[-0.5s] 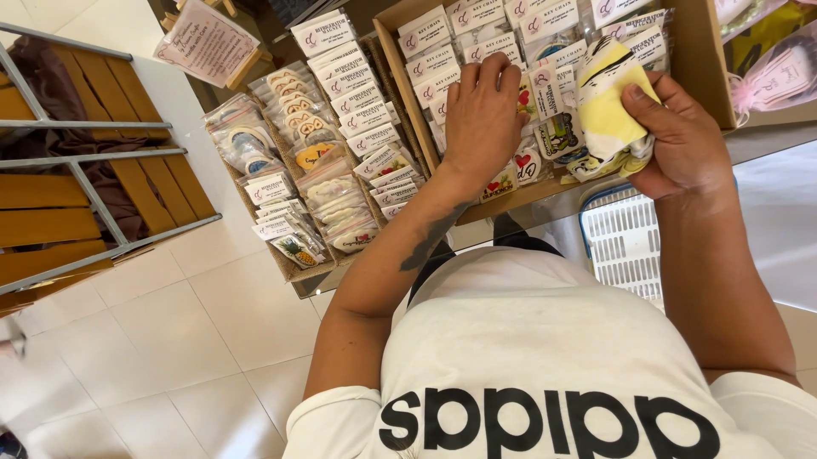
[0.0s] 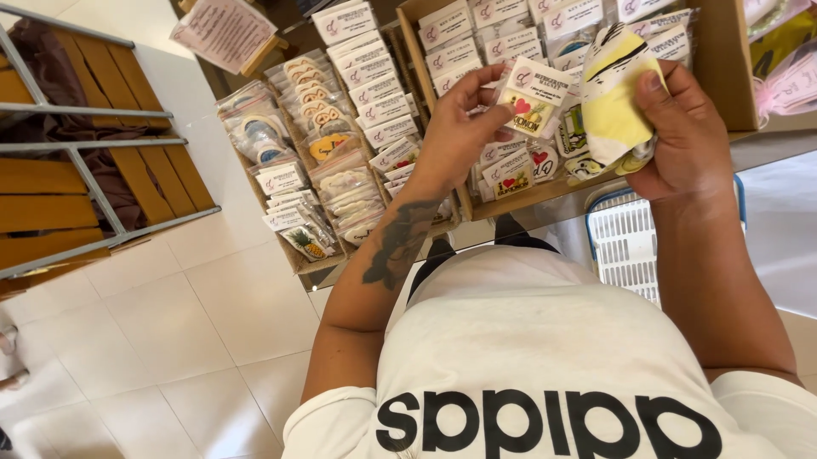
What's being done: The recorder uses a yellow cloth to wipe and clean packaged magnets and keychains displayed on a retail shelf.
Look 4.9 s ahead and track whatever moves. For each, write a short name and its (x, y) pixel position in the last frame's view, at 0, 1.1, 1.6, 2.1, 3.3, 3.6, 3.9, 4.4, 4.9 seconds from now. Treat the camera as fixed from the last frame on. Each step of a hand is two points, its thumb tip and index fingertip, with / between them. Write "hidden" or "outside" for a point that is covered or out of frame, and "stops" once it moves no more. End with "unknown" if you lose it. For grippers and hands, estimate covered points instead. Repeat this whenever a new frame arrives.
yellow cloth with black and white trim: (619, 102) (477, 165) (485, 168) (486, 168) (507, 156) (550, 159) (557, 174) (559, 168) (485, 171)
packaged magnet with red heart and white label: (532, 99) (407, 207) (431, 227) (430, 227) (430, 227) hidden hidden hidden hidden
packaged magnet with red heart and white label: (508, 176) (508, 176) (508, 176) (508, 176) (508, 176) (508, 176) (508, 176) (506, 178) (457, 127)
left hand: (509, 113)/(506, 69) (407, 217)/(399, 191) (416, 231)/(429, 219) (417, 224)/(426, 213) (412, 199)/(414, 182) (454, 185)/(457, 170) (471, 182)/(475, 172) (487, 187)/(486, 177) (456, 167)/(443, 122)
right hand: (651, 79)/(638, 67) (471, 155)/(462, 131) (482, 157)/(474, 131) (481, 156)/(473, 132) (501, 147)/(496, 113) (543, 152)/(548, 122) (554, 171)/(549, 144) (559, 162)/(552, 135) (481, 176)/(477, 147)

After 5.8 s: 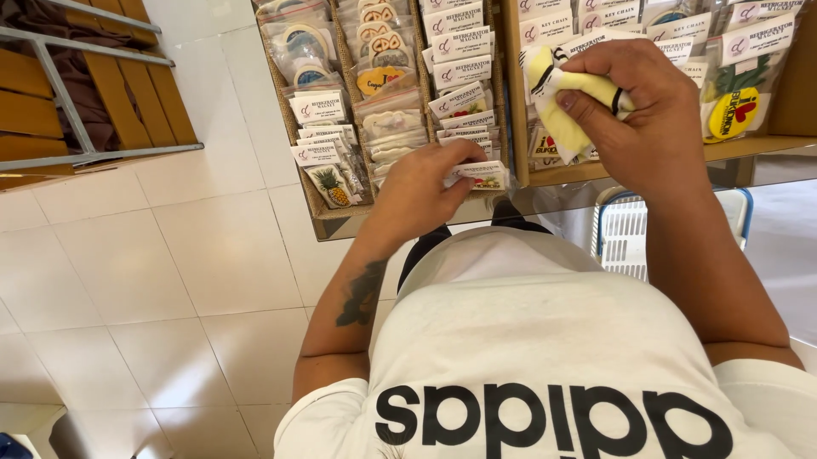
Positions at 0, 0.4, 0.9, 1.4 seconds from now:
yellow cloth with black and white trim: (568, 102) (586, 93) stops
left hand: (464, 185)/(477, 158) (470, 181)/(481, 168) (457, 189)/(476, 176) (456, 172)/(474, 157)
right hand: (563, 97)/(572, 70) (585, 85)/(595, 60) stops

